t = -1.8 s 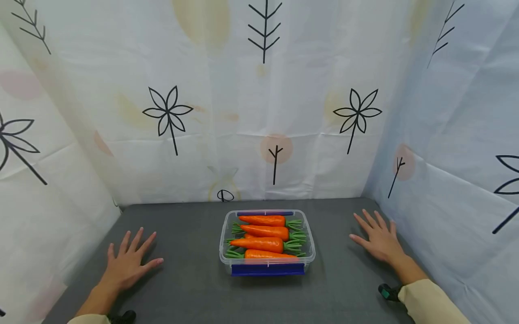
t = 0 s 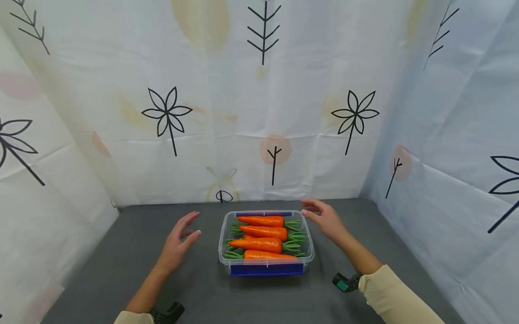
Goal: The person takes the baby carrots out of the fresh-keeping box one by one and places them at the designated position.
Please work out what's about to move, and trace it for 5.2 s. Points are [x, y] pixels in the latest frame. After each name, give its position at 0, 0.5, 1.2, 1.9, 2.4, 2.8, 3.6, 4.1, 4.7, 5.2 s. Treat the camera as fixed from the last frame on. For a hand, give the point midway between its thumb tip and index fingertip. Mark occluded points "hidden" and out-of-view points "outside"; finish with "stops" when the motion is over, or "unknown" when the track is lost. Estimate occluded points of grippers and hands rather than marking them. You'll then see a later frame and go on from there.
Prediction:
orange carrot with green top: [266, 232] [266, 232] [266, 232] [264, 229] [263, 229] [263, 229] [275, 205] [299, 197] [309, 208] [311, 215]
left hand: [196, 224] [214, 231] [224, 236] stops
right hand: [301, 208] [281, 215] [272, 230] [272, 233] [274, 230] [274, 229] [285, 208] [307, 202] [318, 214] [319, 221]

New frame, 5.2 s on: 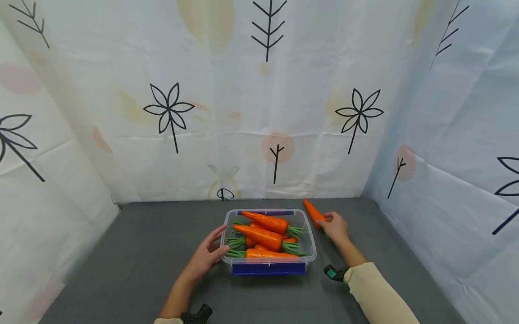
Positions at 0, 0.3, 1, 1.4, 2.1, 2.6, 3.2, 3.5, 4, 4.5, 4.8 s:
orange carrot with green top: [268, 222] [268, 222] [268, 222] [268, 222] [268, 222] [268, 222] [266, 222] [264, 223] [269, 207] [293, 187] [309, 187]
right hand: [322, 220] [323, 220] [325, 221] [325, 212] [295, 192] [275, 212] [271, 225] [272, 226] [277, 211] [300, 194] [315, 195]

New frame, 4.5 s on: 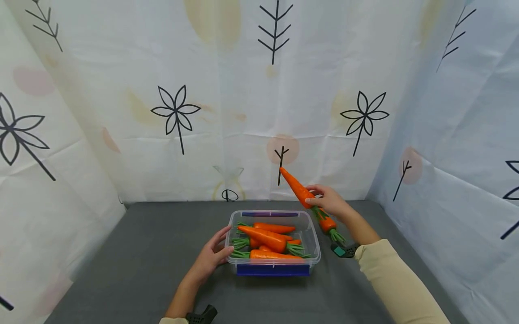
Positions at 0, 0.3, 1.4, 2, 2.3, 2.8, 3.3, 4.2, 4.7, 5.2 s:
orange carrot with green top: [298, 188] [314, 189] [338, 214] stops
right hand: [305, 196] [319, 196] [345, 222] [345, 221] [346, 222] [344, 216] [323, 197] [272, 221] [265, 239] [266, 239]

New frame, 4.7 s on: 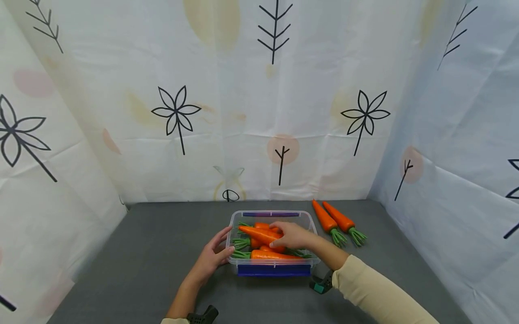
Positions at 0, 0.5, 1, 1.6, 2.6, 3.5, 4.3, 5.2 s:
orange carrot with green top: [266, 237] [265, 236] [271, 212] [295, 188] [344, 198] [354, 216] hidden [358, 221]
right hand: [266, 239] [267, 239] [275, 217] [298, 195] [348, 204] [362, 222] [342, 201] [288, 222]

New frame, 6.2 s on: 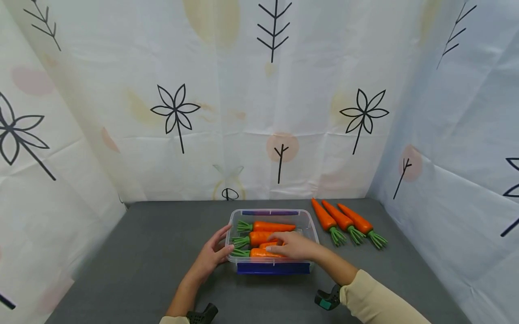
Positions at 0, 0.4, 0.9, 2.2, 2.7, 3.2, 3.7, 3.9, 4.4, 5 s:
orange carrot with green top: [269, 254] [269, 253] [268, 252] [330, 203] [356, 201] [373, 213] [375, 220] stops
right hand: [264, 248] [262, 251] [263, 251] [327, 202] [355, 201] [376, 215] [379, 223] [378, 223] [377, 220] [375, 209]

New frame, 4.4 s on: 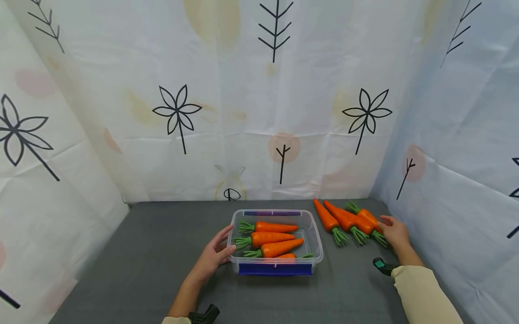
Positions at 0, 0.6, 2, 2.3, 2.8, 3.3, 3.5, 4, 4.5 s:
orange carrot with green top: [270, 238] [270, 238] [270, 238] [270, 238] [270, 238] [270, 238] [270, 238] [272, 234] [273, 227]
left hand: [231, 237] [231, 237] [233, 237] [238, 239] [256, 228] [265, 234] [265, 236] [264, 238] [266, 229]
right hand: [380, 221] [378, 210] [312, 224] [308, 229] stops

